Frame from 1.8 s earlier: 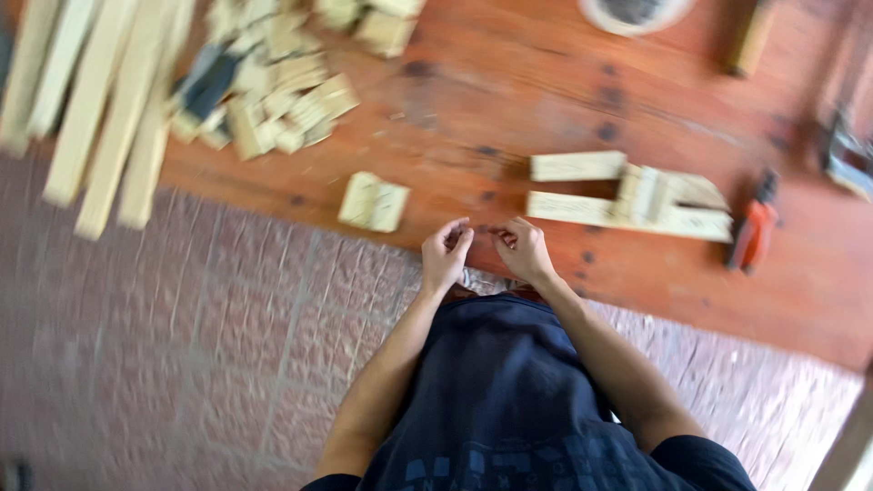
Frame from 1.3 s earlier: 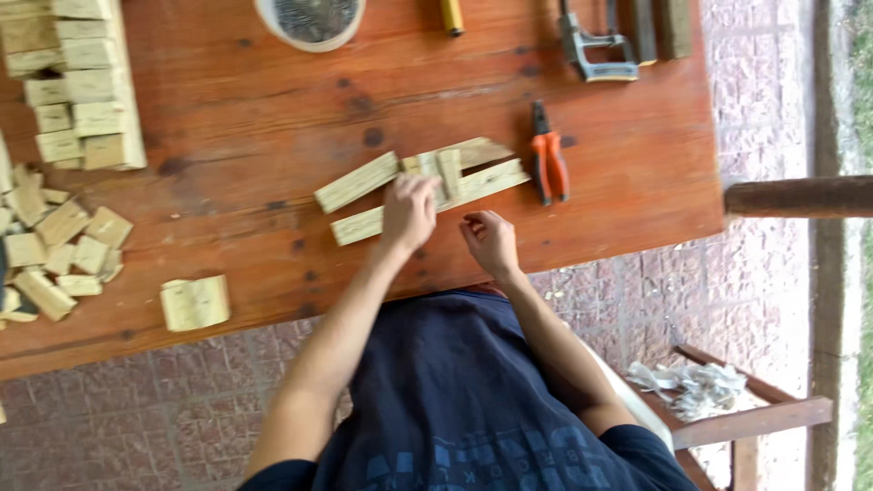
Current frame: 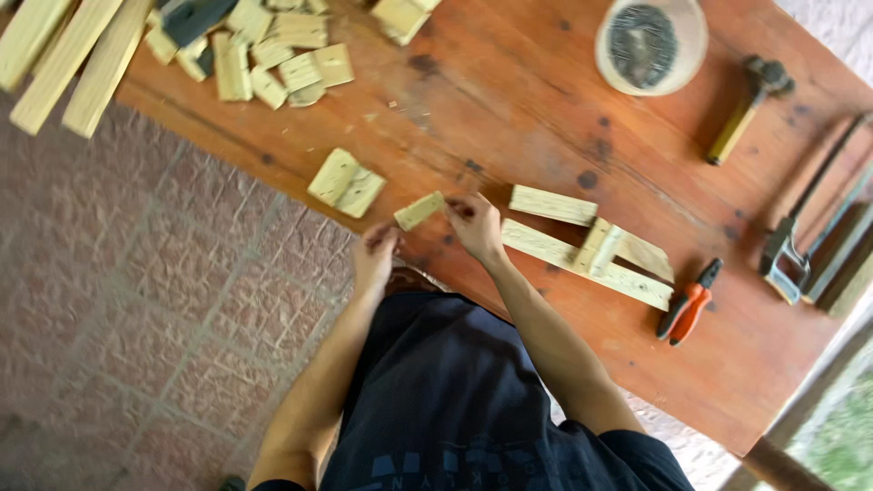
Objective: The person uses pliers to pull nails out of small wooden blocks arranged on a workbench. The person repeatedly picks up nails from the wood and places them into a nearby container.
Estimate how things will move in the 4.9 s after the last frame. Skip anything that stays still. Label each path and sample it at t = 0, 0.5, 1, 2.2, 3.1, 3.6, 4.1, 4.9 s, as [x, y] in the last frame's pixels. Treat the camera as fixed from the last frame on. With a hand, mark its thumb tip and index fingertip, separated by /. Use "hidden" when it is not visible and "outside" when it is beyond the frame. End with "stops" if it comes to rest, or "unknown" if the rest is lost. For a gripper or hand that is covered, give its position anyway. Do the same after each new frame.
orange-handled pliers: [690, 303] [690, 303] [690, 303] [690, 303] [706, 287] [673, 310] [636, 257] [626, 256]
small wooden block: [420, 210] [357, 192] [329, 171] [343, 176] stops
left hand: [395, 231]/[395, 226] [344, 219]/[341, 211] [320, 203]/[313, 194] [638, 298]/[639, 294] [648, 326]/[672, 310] [606, 270]/[612, 254] [639, 257]/[634, 206] [627, 250]/[628, 214]
right hand: [446, 209]/[448, 199] [376, 185]/[373, 172] [357, 170]/[350, 157] [634, 306]/[633, 300] [695, 312]/[709, 315] [673, 321]/[669, 324] [639, 281]/[643, 286] [627, 286]/[633, 287]

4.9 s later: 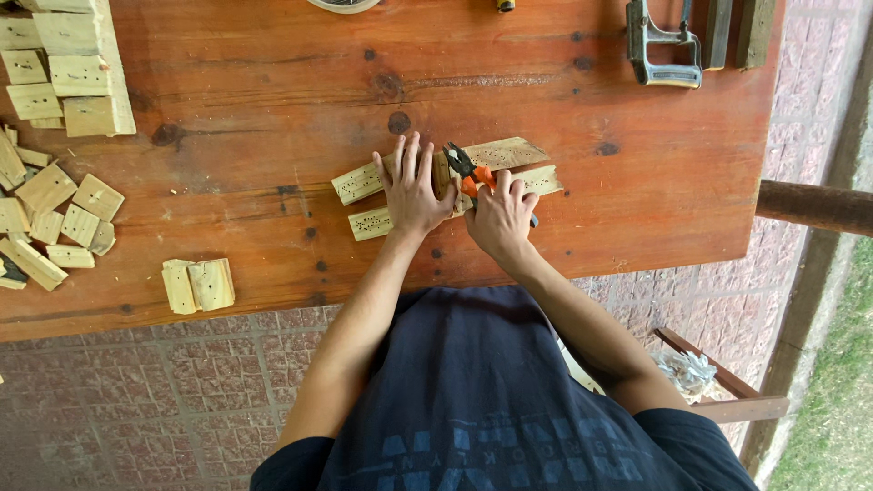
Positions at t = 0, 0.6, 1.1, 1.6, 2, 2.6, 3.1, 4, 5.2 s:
orange-handled pliers: [473, 176] [470, 176] [471, 175] [477, 170] [503, 149] [475, 191] [561, 196] [597, 179] [551, 132]
small metal nail: hidden hidden hidden hidden [471, 125] [448, 157] [540, 165] [509, 172] outside
left hand: [455, 180]/[433, 145] [452, 184]/[431, 144] [457, 181]/[434, 151] [460, 179]/[435, 151] [459, 178]/[431, 145] [452, 160]/[450, 158] [543, 164]/[537, 168] [521, 170]/[522, 177] [348, 61]/[351, 57]
right hand: [478, 214]/[487, 208] [469, 206]/[490, 182] [470, 208]/[485, 162] [480, 200]/[482, 161] [501, 175]/[503, 140] [469, 213]/[469, 177] [548, 214]/[547, 183] [576, 192]/[605, 176] outside

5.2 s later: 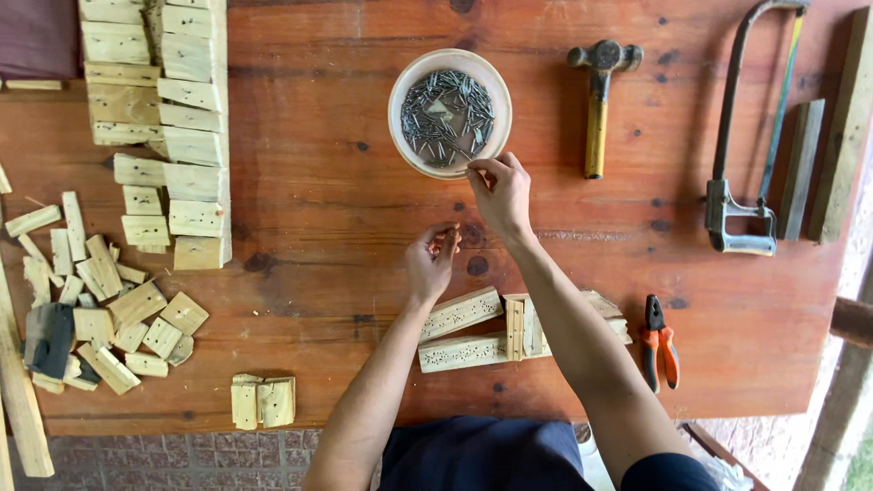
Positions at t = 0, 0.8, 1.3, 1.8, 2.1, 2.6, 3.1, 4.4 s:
orange-handled pliers: [659, 341] [690, 350] [692, 381] [579, 405] [565, 401] [554, 380] [555, 378] [660, 436]
left hand: [455, 231]/[456, 225] [623, 371]/[625, 368] [559, 385]/[556, 376] [534, 367]/[534, 317] [529, 373]/[550, 321] [527, 369]/[549, 325] [529, 371]/[548, 325] [615, 367]/[610, 357]
right hand: [471, 173]/[471, 167] [640, 362]/[673, 347] [653, 366]/[658, 366] [558, 399]/[570, 396] [545, 402]/[557, 399] [534, 385]/[551, 385] [536, 385]/[551, 386] [624, 417]/[616, 424]

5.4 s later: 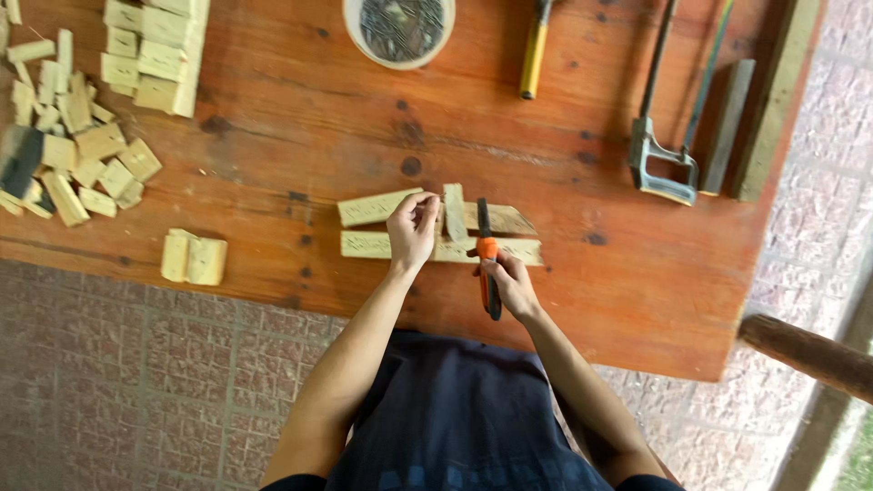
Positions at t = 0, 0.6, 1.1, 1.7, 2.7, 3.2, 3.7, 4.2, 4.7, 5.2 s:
orange-handled pliers: [487, 251] [472, 227] [487, 227] [579, 263] [569, 261] stops
narrow wooden block: [454, 211] [454, 211] [454, 211] [454, 211] [415, 245] [257, 246] [134, 243] [135, 236] stops
small metal nail: [432, 196] [394, 50] hidden hidden hidden hidden hidden hidden hidden hidden
left hand: [435, 198]/[437, 196] [394, 55]/[390, 53] [407, 96]/[406, 90] [452, 188]/[448, 174] [384, 264]/[380, 254] [231, 266]/[224, 259] [95, 274]/[94, 272] [108, 264]/[109, 260] [110, 245]/[107, 247] [165, 241]/[172, 244]
right hand: [483, 254]/[482, 264] [464, 228]/[454, 222] [472, 230]/[473, 233] [564, 272]/[572, 283] [439, 252]/[440, 250] [237, 237]/[244, 228] [115, 223]/[110, 217] [107, 217]/[105, 209] [126, 226]/[126, 222] [201, 236]/[199, 230]

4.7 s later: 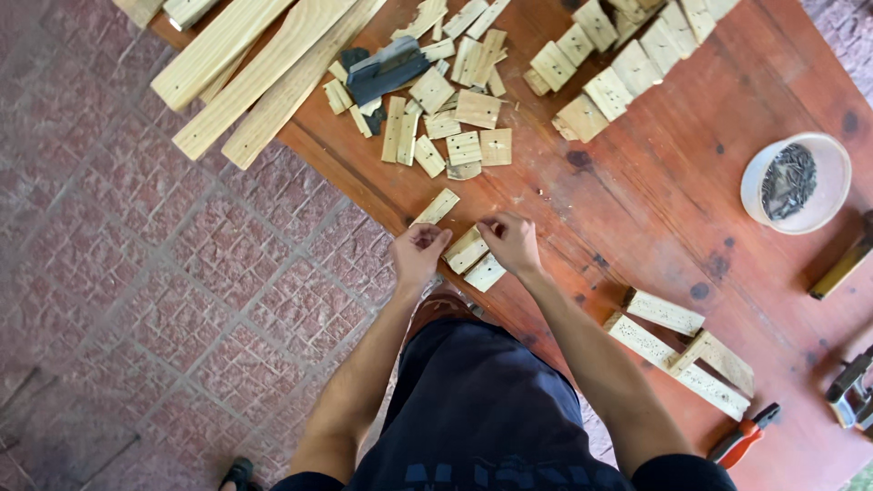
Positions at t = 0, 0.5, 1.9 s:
left hand: [451, 233]/[443, 231] [525, 273]/[520, 273] [734, 403]/[725, 378]
right hand: [478, 226]/[479, 222] [542, 278]/[542, 271] [750, 454]/[776, 467]

